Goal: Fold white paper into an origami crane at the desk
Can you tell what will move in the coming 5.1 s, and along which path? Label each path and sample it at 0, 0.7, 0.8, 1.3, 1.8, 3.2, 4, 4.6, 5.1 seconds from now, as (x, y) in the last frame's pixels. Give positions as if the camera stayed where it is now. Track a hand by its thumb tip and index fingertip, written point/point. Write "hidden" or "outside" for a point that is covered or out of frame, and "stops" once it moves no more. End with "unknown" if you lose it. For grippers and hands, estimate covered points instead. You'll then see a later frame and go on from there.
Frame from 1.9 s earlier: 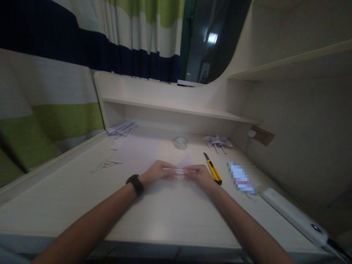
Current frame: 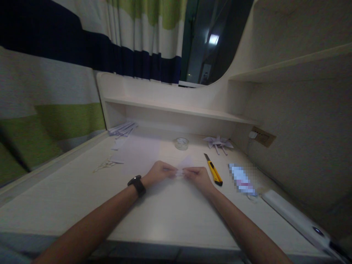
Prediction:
white paper sheet: (179, 172) (179, 173) (179, 174) (179, 173) (180, 175) (181, 176) (178, 140) (178, 145) (181, 147)
left hand: (178, 173)/(178, 173) (178, 173)/(177, 176) (179, 174)/(176, 179) (176, 177)/(179, 178) (177, 178)/(180, 178) (178, 179)/(176, 178) (176, 143)/(174, 143) (174, 145)/(175, 145) (175, 146)/(175, 147)
right hand: (184, 172)/(182, 171) (183, 172)/(182, 174) (183, 173)/(181, 175) (183, 175)/(179, 175) (184, 178)/(177, 176) (181, 174)/(179, 178) (200, 150)/(197, 148) (176, 143)/(178, 143) (177, 143)/(178, 145)

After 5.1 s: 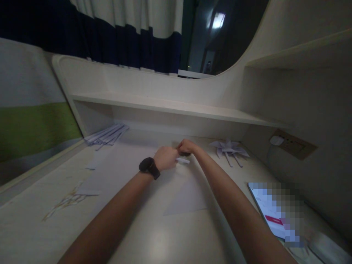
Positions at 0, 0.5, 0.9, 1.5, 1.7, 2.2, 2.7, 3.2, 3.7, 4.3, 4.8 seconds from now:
white paper sheet: (183, 161) (178, 154) (177, 153) (177, 153) (177, 152) (177, 153) (175, 152) (170, 148) (175, 140) (183, 184) (173, 204)
yellow utility knife: (234, 207) (234, 207) (231, 199) (203, 190) (191, 186) (190, 183) (199, 192) (199, 163) (218, 179) (237, 215) (237, 215)
left hand: (175, 160)/(175, 160) (176, 158)/(176, 155) (175, 156)/(175, 153) (175, 157)/(175, 156) (175, 158)/(175, 157) (175, 157)/(174, 157) (174, 157)/(171, 159) (166, 152)/(165, 154) (181, 150)/(179, 150) (193, 205)/(190, 201) (187, 225)/(185, 220)
right hand: (177, 153)/(179, 154) (199, 156)/(201, 159) (220, 187)/(229, 189) (196, 184)/(197, 183) (190, 182)/(189, 180) (188, 181)/(189, 178) (192, 185)/(194, 184) (189, 156)/(193, 157) (215, 175)/(218, 176) (202, 182)/(199, 188) (183, 215)/(187, 215)

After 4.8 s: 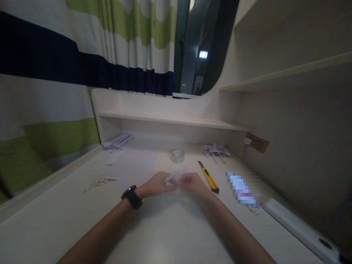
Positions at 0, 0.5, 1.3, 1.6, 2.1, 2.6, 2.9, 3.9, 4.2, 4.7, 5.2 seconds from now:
white paper sheet: (170, 178) (168, 179) (175, 182) (176, 182) (176, 182) stops
left hand: (178, 188)/(178, 189) (172, 185)/(169, 187) (176, 183)/(176, 186) (175, 182)/(174, 186) (174, 182)/(174, 187) (173, 182)/(172, 187) (174, 181)/(174, 186) (174, 185)/(171, 191) (175, 185)/(173, 192) (174, 184)/(173, 191) (174, 182)/(174, 183)
right hand: (176, 184)/(179, 186) (186, 171)/(187, 164) (180, 179)/(186, 166) (180, 180)/(185, 166) (178, 181)/(183, 168) (179, 182)/(182, 170) (179, 181)/(183, 170) (176, 184)/(178, 185) stops

